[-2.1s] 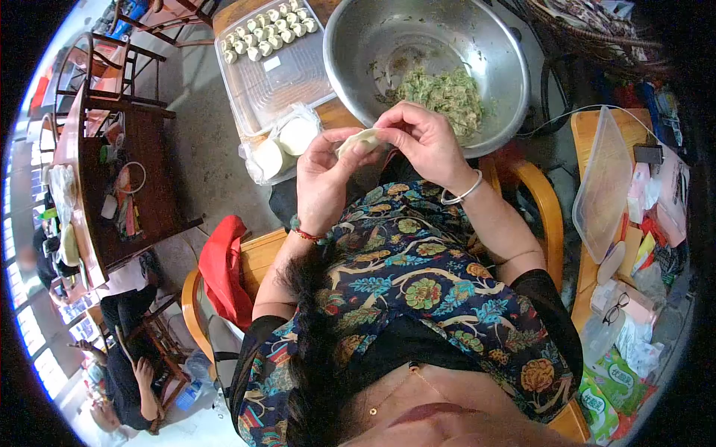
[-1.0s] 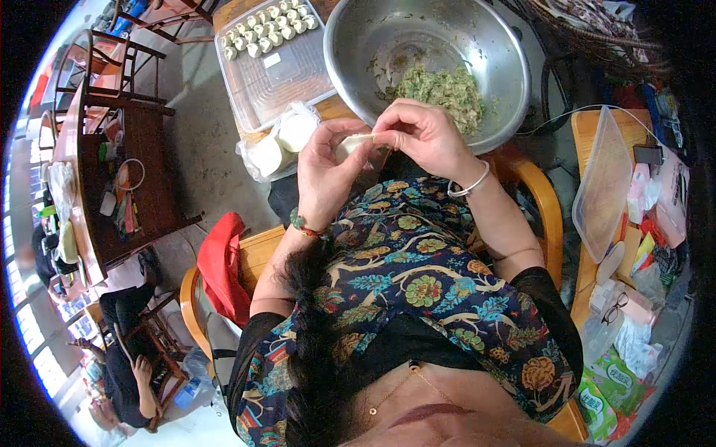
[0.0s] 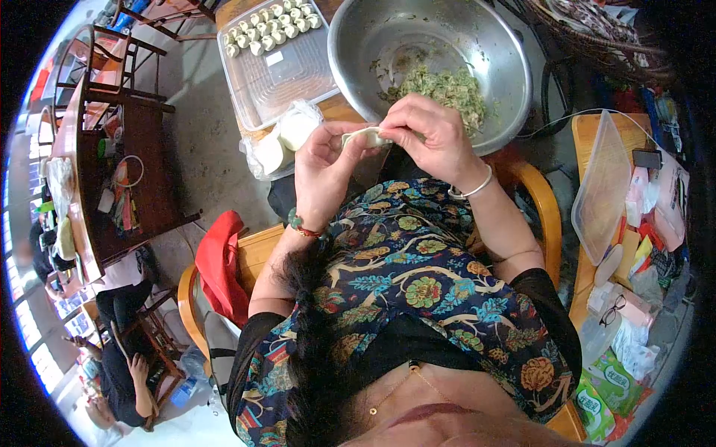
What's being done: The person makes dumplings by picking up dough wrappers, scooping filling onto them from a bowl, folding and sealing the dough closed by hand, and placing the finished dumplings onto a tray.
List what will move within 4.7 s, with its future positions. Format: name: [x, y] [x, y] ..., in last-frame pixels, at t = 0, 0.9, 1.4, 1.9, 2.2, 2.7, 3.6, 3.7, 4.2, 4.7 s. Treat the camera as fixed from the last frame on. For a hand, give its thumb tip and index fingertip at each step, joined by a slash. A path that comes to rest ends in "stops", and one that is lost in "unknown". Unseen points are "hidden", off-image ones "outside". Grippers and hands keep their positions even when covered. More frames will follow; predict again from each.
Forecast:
left hand: [362, 137]/[361, 126] [362, 139]/[360, 129] [357, 135]/[354, 123] [360, 141]/[356, 132] [355, 136]/[355, 128] [333, 131]/[352, 112] [306, 127]/[372, 123] [306, 125]/[369, 117] [340, 130]/[365, 112] [338, 134]/[356, 109]
right hand: [386, 133]/[391, 126] [381, 144]/[385, 135] [385, 127]/[384, 119] [376, 136]/[373, 124] [379, 138]/[378, 130] [376, 130]/[375, 123] [368, 145]/[355, 136] [369, 145]/[354, 137] [367, 141]/[350, 129] [363, 136]/[349, 112]

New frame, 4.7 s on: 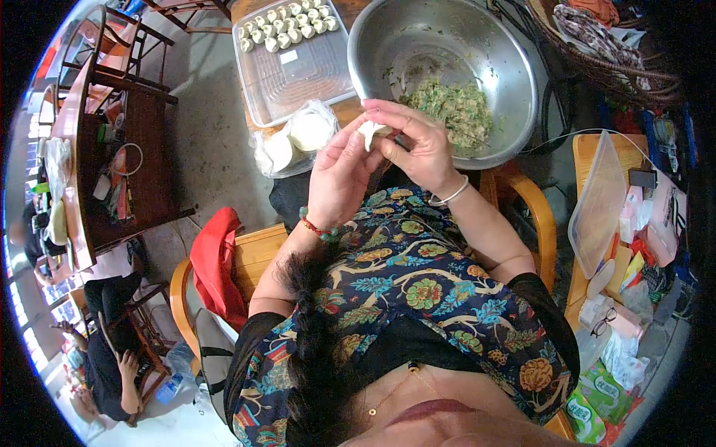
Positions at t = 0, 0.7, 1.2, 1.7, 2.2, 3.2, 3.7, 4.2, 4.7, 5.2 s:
pleated white dumpling: [373, 132] [319, 137] [259, 51] [277, 40] stops
round dough wrapper: hidden hidden hidden hidden hidden hidden [321, 151] [393, 167] [430, 156] [449, 164]
metal spoon: hidden hidden hidden hidden [508, 154] [508, 154] [508, 154] [519, 133] [525, 119] [523, 139]
left hand: [355, 135]/[374, 112] [310, 140]/[323, 117] [285, 161]/[305, 143] [302, 168]/[321, 151] [329, 185]/[344, 165] [350, 190]/[364, 175] [290, 155]/[331, 139] [380, 145]/[398, 138] [431, 136]/[438, 138] [449, 148]/[462, 151]
right hand: [379, 139]/[369, 114] [335, 135]/[320, 129] [262, 47]/[267, 44] [277, 36]/[282, 35] [286, 65]/[295, 59] [314, 153]/[310, 146] [316, 138]/[317, 127] [492, 143]/[506, 128] [527, 128]/[529, 129] [526, 147]/[531, 149]

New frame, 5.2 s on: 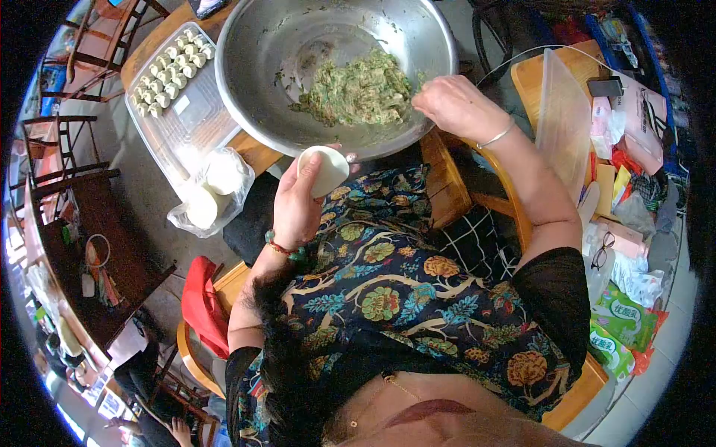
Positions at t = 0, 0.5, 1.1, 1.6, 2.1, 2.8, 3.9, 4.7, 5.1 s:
round dough wrapper: [324, 171] [324, 172] [324, 171] [301, 173] [262, 168] [251, 176] [259, 166] [261, 169] [264, 167]
metal spoon: [407, 103] [403, 106] [408, 107] [385, 116] [281, 164] [283, 162] [289, 160] [343, 100] [374, 123]
left hand: [315, 155]/[337, 149] [315, 155]/[335, 151] [315, 153]/[335, 149] [294, 163]/[304, 141] [268, 173]/[256, 133] [245, 185]/[253, 133] [229, 167]/[255, 137] [228, 166]/[259, 138] [229, 165]/[263, 140]
right hand: [423, 106]/[430, 105] [424, 99]/[429, 97] [427, 104]/[432, 103] [412, 111]/[410, 115] [339, 176]/[319, 163] [327, 164]/[315, 153] [326, 162]/[315, 150] [378, 104]/[368, 93] [391, 119]/[398, 113]

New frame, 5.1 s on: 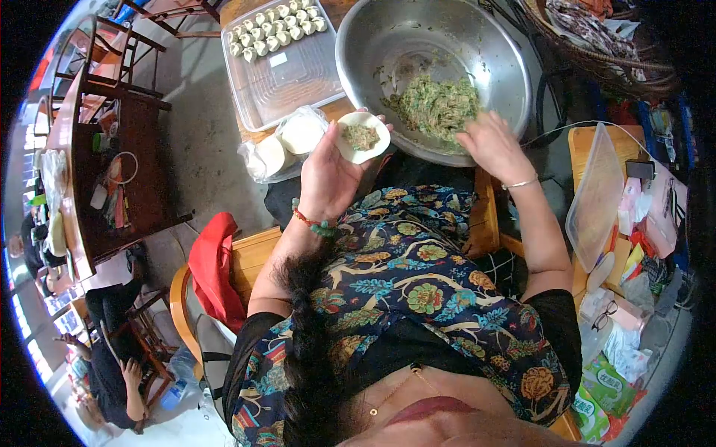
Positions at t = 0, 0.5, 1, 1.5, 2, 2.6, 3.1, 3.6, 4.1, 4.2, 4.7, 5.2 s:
round dough wrapper: [361, 136] [370, 142] [372, 145] [376, 144] [371, 152] [370, 145] [365, 152] [369, 151] [374, 151] stops
left hand: [331, 121]/[367, 113] [331, 126]/[376, 123] [383, 149]/[382, 119] [366, 144]/[371, 136] [377, 156]/[375, 140] [372, 147]/[370, 137] [373, 157]/[370, 143] stops
right hand: [469, 140]/[475, 137] [383, 163]/[385, 156] [391, 135]/[395, 128] [388, 140]/[389, 127] [389, 148]/[392, 141] [388, 142]/[392, 142] [387, 149]/[388, 142] [393, 151]/[398, 145] [399, 147]/[403, 142] [397, 151]/[401, 146] [394, 153]/[394, 145] [395, 154]/[399, 142]

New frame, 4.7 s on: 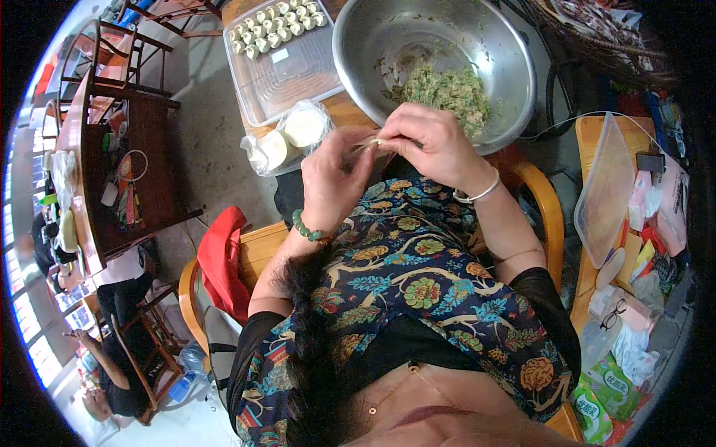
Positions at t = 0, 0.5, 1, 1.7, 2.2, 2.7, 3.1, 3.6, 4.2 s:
left hand: [370, 147]/[363, 131] [366, 143]/[364, 133] [366, 140]/[368, 127] [362, 140]/[360, 129] [343, 129]/[366, 116] [324, 126]/[388, 129] [326, 122]/[375, 121] [343, 129]/[372, 113] [349, 132]/[368, 107]
right hand: [387, 142]/[386, 134] [388, 143]/[391, 131] [393, 138]/[393, 133] [384, 142]/[387, 134] [383, 135]/[386, 127] [378, 148]/[370, 138] [372, 145]/[356, 135] [371, 143]/[355, 130] [374, 142]/[362, 110]

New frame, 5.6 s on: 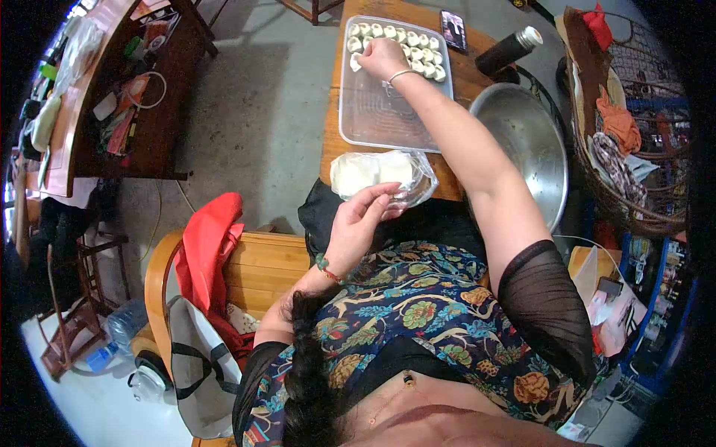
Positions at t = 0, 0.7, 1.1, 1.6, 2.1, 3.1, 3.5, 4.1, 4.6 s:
round dough wrapper: [357, 63] [359, 81] stops
round dough wrapper: hidden hidden hidden hidden [379, 193] [441, 231] [450, 232] [457, 236] [457, 236]
left hand: [384, 197]/[395, 186] [409, 216]/[418, 204] [396, 238]/[407, 228] [398, 242]/[409, 232] [392, 246]/[404, 238] [446, 223]/[446, 218] [460, 223]/[454, 224] [468, 220]/[463, 224] [470, 222]/[464, 224]
right hand: [359, 59]/[364, 59] [382, 63]/[388, 63] [396, 206]/[403, 204] [386, 199]/[391, 186] [383, 202]/[388, 199] [507, 244]/[516, 233] [529, 230]/[526, 231] stops

